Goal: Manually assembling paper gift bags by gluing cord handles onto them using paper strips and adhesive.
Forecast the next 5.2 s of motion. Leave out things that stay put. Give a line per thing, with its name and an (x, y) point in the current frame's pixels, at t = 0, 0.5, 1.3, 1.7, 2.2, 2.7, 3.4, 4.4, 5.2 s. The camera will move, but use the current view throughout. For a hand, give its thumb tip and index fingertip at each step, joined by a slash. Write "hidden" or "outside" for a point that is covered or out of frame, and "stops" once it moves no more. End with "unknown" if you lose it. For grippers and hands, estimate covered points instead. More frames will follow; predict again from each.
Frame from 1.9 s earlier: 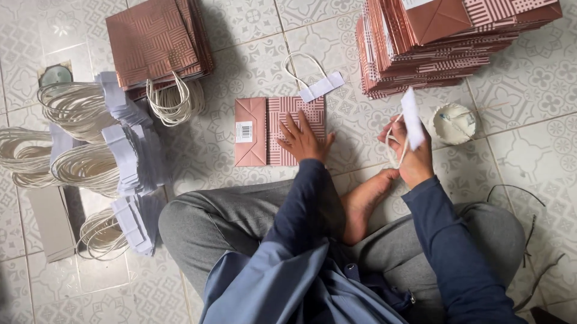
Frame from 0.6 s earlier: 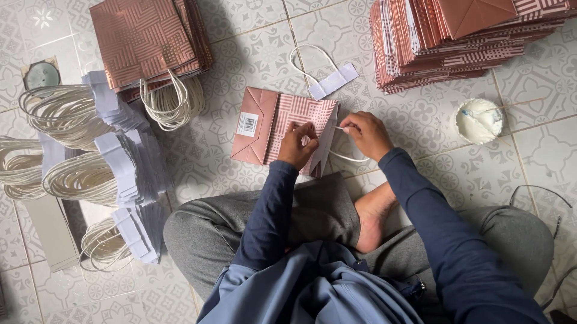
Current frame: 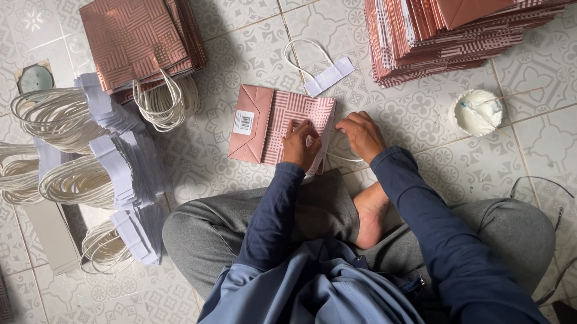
rose-gold patterned paper bag: (280, 128) (281, 128) (281, 130) (281, 130) (281, 129) (282, 130) (282, 128) (283, 110) (286, 116)
white cord handle with paper strip: (339, 147) (339, 148) (340, 149) (341, 149) (341, 149) (346, 147) (351, 143) hidden (357, 121)
white cord handle with paper strip: (319, 67) (319, 67) (319, 67) (319, 67) (319, 67) (319, 67) (308, 67) (408, 162) (452, 143)
left hand: (318, 141)/(316, 141) (321, 143)/(319, 142) (321, 146)/(319, 144) (321, 146)/(319, 145) (322, 145)/(318, 139) (332, 147)/(332, 122) (342, 146)/(334, 117) (289, 84)/(289, 83) (329, 134)/(334, 130)
right hand: (341, 127)/(339, 130) (343, 129)/(340, 131) (345, 129)/(340, 131) (345, 128)/(340, 130) (344, 129)/(340, 130) (344, 130)/(338, 129) (319, 44)/(317, 47) (439, 143)/(450, 132) (440, 142)/(440, 131)

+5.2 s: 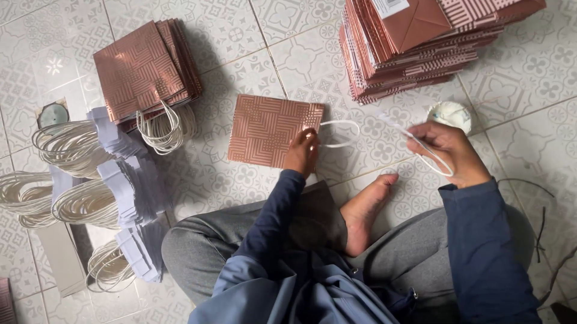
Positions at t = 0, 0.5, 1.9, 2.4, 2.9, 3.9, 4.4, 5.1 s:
white cord handle with paper strip: (339, 133) (320, 128) (332, 136) (334, 137) (341, 138) (344, 151) stops
white cord handle with paper strip: (413, 144) (335, 145) (332, 155) (333, 156) (336, 156) (342, 154) stops
left hand: (315, 147)/(319, 143) (307, 147)/(308, 142) (314, 150)/(316, 148) (314, 152)/(316, 148) (312, 139)/(313, 131) (332, 135)/(332, 114) (334, 137)/(333, 116) (325, 132)/(324, 113)
right hand: (409, 146)/(409, 136) (349, 134)/(345, 130) (342, 141)/(340, 136) (342, 140)/(339, 135) (342, 141)/(340, 135) (358, 165)/(355, 166) (359, 169)/(353, 166) (348, 144)/(349, 131)

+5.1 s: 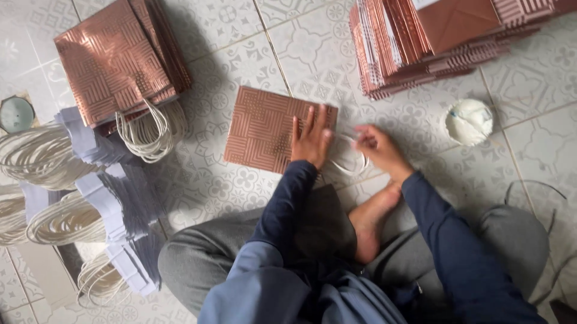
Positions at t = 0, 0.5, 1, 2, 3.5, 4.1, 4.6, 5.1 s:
rose-gold patterned paper bag: (279, 131) (274, 133) (287, 132) (110, 63) (105, 91) stops
white cord handle with paper strip: (348, 154) (346, 152) (340, 172) (138, 132) stops
white cord handle with paper strip: (346, 157) (346, 156) (340, 177) (133, 140) stops
rose-gold patterned paper bag: (487, 16) (487, 16) (487, 16) (487, 16) (360, 55) (281, 141) (275, 138) (275, 138)
left hand: (329, 132)/(329, 110) (275, 170)/(258, 158) (295, 172)/(278, 167) (107, 116)/(85, 96) (267, 99)/(252, 84) (241, 151)/(238, 152) (267, 204)/(275, 184) (272, 201)/(292, 200)
right hand: (354, 145)/(355, 129) (271, 134)/(270, 104) (317, 116)/(320, 100) (166, 82)/(158, 53) (490, 4)/(466, 2) (339, 152)/(346, 141) (302, 187)/(279, 194) (317, 221)/(280, 209)

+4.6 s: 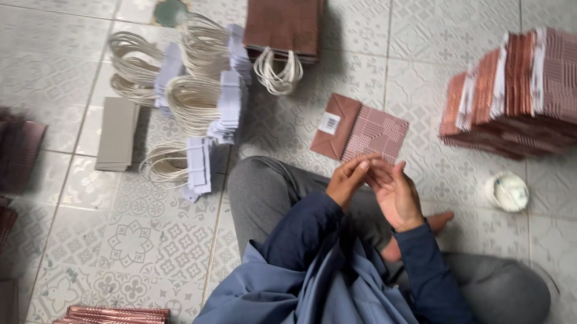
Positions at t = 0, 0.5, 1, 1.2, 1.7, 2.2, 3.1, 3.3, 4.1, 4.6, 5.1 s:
white cord handle with paper strip: hidden hidden hidden hidden hidden (183, 165) (183, 165) (183, 165) (179, 169) (386, 166) (428, 177)
white cord handle with paper strip: hidden hidden hidden hidden hidden hidden hidden hidden (122, 175) (443, 161) (481, 177)
left hand: (370, 161)/(378, 153) (368, 164)/(382, 172) (386, 178)/(390, 170) (391, 178)/(392, 170) (369, 168)/(380, 175) (393, 188)/(398, 176) (228, 164)/(240, 173) (163, 194)/(136, 180) (141, 181)/(133, 179) (354, 181)/(359, 177) (406, 182)/(398, 174)
right hand: (402, 162)/(374, 163) (405, 191)/(368, 175) (414, 194)/(382, 173) (406, 196)/(380, 173) (382, 203)/(370, 178) (429, 195)/(390, 186) (298, 177)/(307, 169) (244, 143)/(228, 178) (205, 177)/(217, 134) (418, 165)/(417, 139) (515, 177)/(523, 169)

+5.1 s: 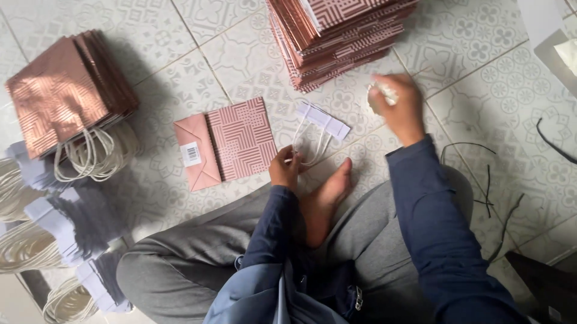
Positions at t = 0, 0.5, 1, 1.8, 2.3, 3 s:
white cord handle with paper strip: (316, 131) (314, 130) (313, 124) (306, 142) (308, 142) (314, 143)
thin glue brush: (389, 103) (393, 99) (398, 93) (347, 117) (315, 130) (323, 131)
left hand: (298, 153)/(290, 147) (295, 128)/(294, 128) (296, 126)/(293, 123) (300, 144)/(308, 143) (297, 144)/(302, 135) (302, 144)/(308, 134)
right hand: (371, 89)/(373, 77) (406, 119)/(408, 104) (408, 101)/(410, 88) (359, 113)/(358, 110) (319, 131)/(317, 133) (330, 132)/(329, 137)

